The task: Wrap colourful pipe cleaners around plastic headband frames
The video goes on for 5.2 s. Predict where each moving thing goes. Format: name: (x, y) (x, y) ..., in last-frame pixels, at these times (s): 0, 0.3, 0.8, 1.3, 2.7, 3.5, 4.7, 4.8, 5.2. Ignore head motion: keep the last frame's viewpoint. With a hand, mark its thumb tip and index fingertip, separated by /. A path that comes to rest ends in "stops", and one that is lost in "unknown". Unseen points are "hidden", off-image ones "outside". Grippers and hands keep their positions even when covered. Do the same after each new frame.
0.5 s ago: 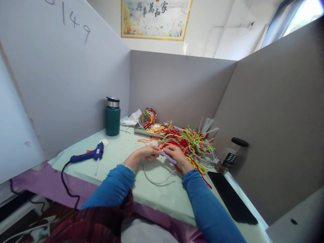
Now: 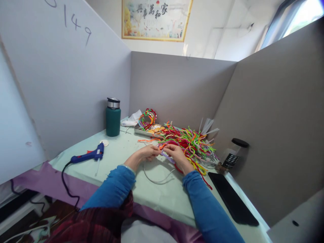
right hand: (164, 150)/(164, 150) (163, 149)/(164, 151) (158, 152)/(158, 154) (165, 149)/(165, 151) (164, 154)/(163, 153) (165, 148)/(162, 147) (162, 152)/(162, 153) (162, 152)/(162, 153) (162, 153)/(159, 153)

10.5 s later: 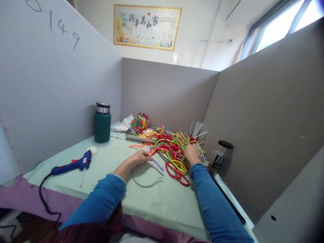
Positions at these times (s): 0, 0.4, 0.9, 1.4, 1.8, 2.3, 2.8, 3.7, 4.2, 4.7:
grey headband partly wrapped in purple pipe cleaner: (155, 163) (156, 164) (155, 165) (155, 165) (155, 166) (156, 168) (158, 171) (158, 172) (160, 175) (160, 179)
orange pipe cleaner: hidden hidden hidden hidden hidden hidden hidden (161, 126) (170, 113) (187, 95)
left hand: (156, 159)/(150, 161) (156, 160)/(150, 162) (155, 160)/(151, 162) (155, 161)/(151, 162) (155, 162)/(151, 163) (155, 164)/(152, 165) (156, 165)/(154, 167) (156, 167)/(158, 168) (156, 168)/(157, 168) (156, 170)/(156, 171)
right hand: (186, 151)/(187, 149) (179, 144)/(178, 141) (185, 133)/(184, 134) (192, 133)/(191, 133) (175, 145)/(171, 142) (173, 149)/(170, 147) (169, 141)/(169, 142) (159, 124)/(163, 126) (169, 109)/(171, 111) (187, 88)/(187, 93)

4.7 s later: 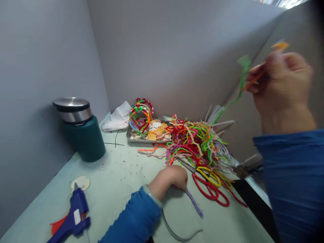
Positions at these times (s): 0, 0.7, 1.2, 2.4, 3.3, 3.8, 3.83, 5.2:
orange pipe cleaner: (259, 73) (228, 173) (210, 133) (214, 129) (188, 136) (162, 159) (161, 157) (191, 154)
green pipe cleaner: hidden hidden hidden (185, 169) (185, 169) (185, 169) (186, 167) (198, 146)
left hand: (185, 189)/(184, 188) (184, 189)/(184, 186) (186, 190)/(185, 187) (175, 145)/(173, 143) (180, 135)/(166, 120) (160, 129)/(157, 123) (160, 129)/(157, 124) (202, 155)/(194, 161)
right hand: (269, 55)/(263, 67) (205, 141)/(201, 145) (204, 131)/(205, 133) (210, 121)/(202, 126) (181, 153)/(178, 161) (188, 155)/(185, 159) (193, 152)/(189, 155) (211, 134)/(205, 137)

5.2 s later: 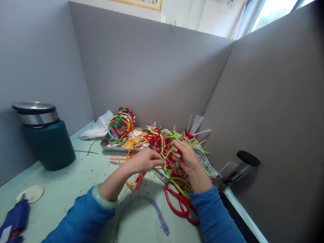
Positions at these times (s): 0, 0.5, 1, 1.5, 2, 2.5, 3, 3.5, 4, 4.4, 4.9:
green pipe cleaner: (169, 154) (169, 150) (179, 157) (171, 155) (165, 151) (162, 150) (156, 151) (156, 166) (167, 158) (150, 153) (154, 152)
left hand: (166, 163)/(159, 170) (158, 158)/(150, 164) (165, 165)/(161, 173) (148, 164)/(145, 170) (160, 154)/(155, 161) (160, 151)/(161, 155) (153, 153)/(153, 158) (149, 174)/(148, 175) (146, 174)/(144, 176) (132, 168)/(132, 172) (131, 165)/(131, 172)
right hand: (174, 140)/(171, 144) (185, 140)/(185, 143) (194, 140)/(199, 145) (192, 140)/(196, 144) (169, 144)/(172, 146) (162, 146)/(163, 148) (159, 150)/(157, 151) (165, 171)/(167, 175) (187, 153)/(188, 154) (175, 125)/(177, 133) (179, 130)/(178, 131)

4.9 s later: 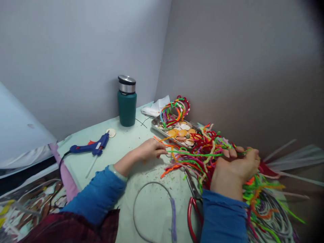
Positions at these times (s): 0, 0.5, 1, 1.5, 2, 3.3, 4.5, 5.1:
grey headband partly wrapped in purple pipe cleaner: (174, 213) (174, 213) (174, 213) (174, 213) (174, 211) (171, 189) (172, 191) (178, 186)
green pipe cleaner: (195, 155) (197, 157) (236, 193) (206, 156) (272, 191) (177, 173) stops
left hand: (167, 153)/(164, 158) (164, 148)/(164, 152) (193, 157)/(195, 163) (168, 148)/(174, 154) (170, 188)/(173, 185) (170, 174)/(166, 178) (169, 180)/(169, 181) (172, 175)/(174, 173)
right hand: (252, 150)/(251, 151) (266, 158)/(267, 159) outside (288, 153)/(288, 154) outside (178, 175)/(176, 176) stops

